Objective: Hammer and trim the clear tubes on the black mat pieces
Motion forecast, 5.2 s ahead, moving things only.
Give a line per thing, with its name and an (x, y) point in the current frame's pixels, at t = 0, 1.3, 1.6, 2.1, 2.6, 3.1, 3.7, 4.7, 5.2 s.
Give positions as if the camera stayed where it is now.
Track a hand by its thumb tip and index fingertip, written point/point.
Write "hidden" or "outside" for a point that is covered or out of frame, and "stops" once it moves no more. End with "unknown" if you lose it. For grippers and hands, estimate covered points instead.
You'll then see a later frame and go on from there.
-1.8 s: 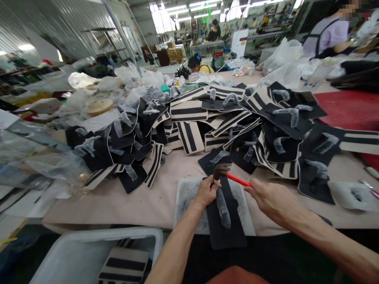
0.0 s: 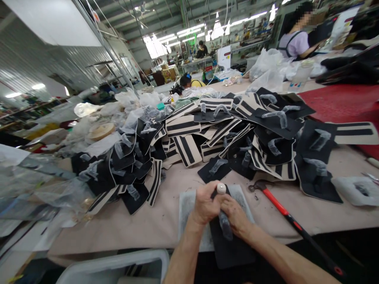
red and black claw hammer: (281, 209) (281, 209) (281, 209) (281, 209) (284, 215) (248, 186) (248, 189) (281, 209) (281, 209)
white-handled punch tool: (221, 189) (213, 184) (214, 183) (219, 183) (222, 185) (223, 190) (223, 191) (221, 186) (195, 182)
black mat piece with clear tube: (229, 233) (233, 219) (234, 219) (234, 217) (236, 221) (236, 221) (236, 221) (231, 221) (229, 214)
left hand: (227, 194)/(226, 192) (217, 183)/(216, 183) (217, 182)/(217, 182) (222, 185)/(222, 184) (225, 189)/(225, 187) (225, 190)/(226, 188) (225, 190)/(226, 189) (225, 188)/(223, 187) (201, 181)/(201, 184)
right hand: (219, 212)/(213, 210) (226, 204)/(226, 199) (228, 205)/(228, 201) (229, 208)/(227, 196) (279, 220)/(286, 226) (251, 190)/(261, 196) (251, 194)/(261, 200) (229, 201)/(220, 195) (234, 186)/(228, 186)

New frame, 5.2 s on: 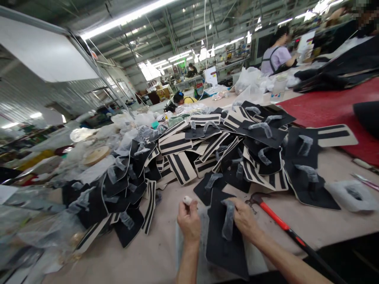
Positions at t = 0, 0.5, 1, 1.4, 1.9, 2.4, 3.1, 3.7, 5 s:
red and black claw hammer: (281, 223) (281, 223) (281, 223) (281, 223) (281, 223) (281, 223) (281, 223) (274, 229) (260, 205)
white-handled punch tool: (188, 201) (186, 216) (188, 214) (186, 217) (203, 201) (202, 201) (213, 205) stops
black mat piece with clear tube: (227, 233) (200, 270) outside outside stops
black mat piece with clear tube: (210, 184) (210, 184) (209, 186) (222, 240) (227, 241) (228, 240) stops
left hand: (194, 200)/(194, 203) (191, 214)/(195, 218) (192, 214)/(194, 218) (191, 215)/(192, 216) (206, 200)/(205, 199) (205, 201)/(206, 200) (214, 206)/(215, 202) stops
right hand: (228, 201)/(223, 201) (193, 204)/(192, 194) (210, 174)/(211, 171) (216, 233)/(212, 218) (215, 229)/(214, 217) (218, 224)/(217, 217) (227, 225)/(224, 216) (265, 221)/(269, 230) (255, 203)/(265, 216)

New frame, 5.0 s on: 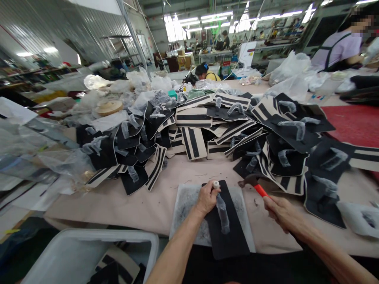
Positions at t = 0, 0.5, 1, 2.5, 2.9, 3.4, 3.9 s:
red and black claw hammer: (268, 200) (281, 219) (281, 219) (281, 219) (281, 219) (277, 215) (256, 184)
white-handled punch tool: (216, 185) (216, 185) (211, 170) (203, 181) (205, 182) (212, 185) (212, 183)
left hand: (218, 189)/(220, 185) (217, 190)/(221, 184) (221, 171)/(213, 167) (208, 181)/(207, 180) (209, 182)/(209, 181) (214, 188)/(216, 185) (215, 188)/(216, 186)
right hand: (263, 197)/(268, 210) (223, 206)/(213, 198) (220, 203)/(212, 198) (213, 216)/(216, 205) (214, 216)/(216, 205) (267, 213)/(271, 208) (252, 190)/(253, 199)

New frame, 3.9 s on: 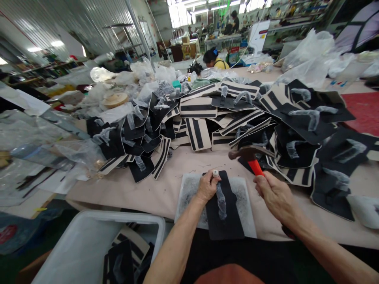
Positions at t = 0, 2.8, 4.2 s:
red and black claw hammer: (259, 174) (283, 209) (283, 209)
white-handled punch tool: (215, 174) hidden (201, 171)
black mat piece with clear tube: (252, 151) (252, 151) (232, 201)
left hand: (218, 178)/(219, 176) (193, 176)/(195, 179) (205, 172)/(205, 172)
right hand: (255, 180)/(255, 188) (180, 193)/(181, 186) (251, 214)/(248, 211)

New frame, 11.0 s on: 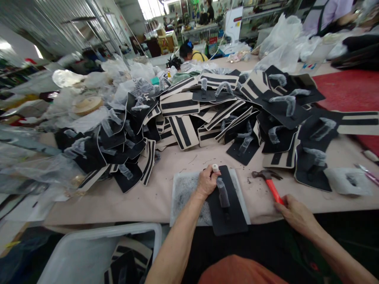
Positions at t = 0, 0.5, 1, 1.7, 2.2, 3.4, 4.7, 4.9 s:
red and black claw hammer: (279, 201) (246, 172) (247, 168) (267, 188) (280, 192) stops
white-handled punch tool: (215, 169) (216, 169) (216, 171) (216, 169) (213, 163) (183, 178) (212, 167) (210, 168)
black mat piece with clear tube: (243, 148) (243, 148) (243, 148) (243, 148) (243, 148) (241, 148) (227, 207) (227, 207)
left hand: (218, 173)/(219, 172) (218, 173)/(219, 173) (218, 174)/(219, 172) (219, 174)/(219, 165) (219, 163)/(215, 162) (188, 177)/(188, 180) (217, 167)/(217, 166) (215, 169)/(214, 167)
right hand: (277, 202)/(282, 208) (247, 174)/(254, 180) (248, 173)/(252, 180) (258, 188)/(257, 184) (220, 184)/(212, 181) (244, 141)/(248, 139) (224, 197)/(220, 194) (223, 195)/(220, 192)

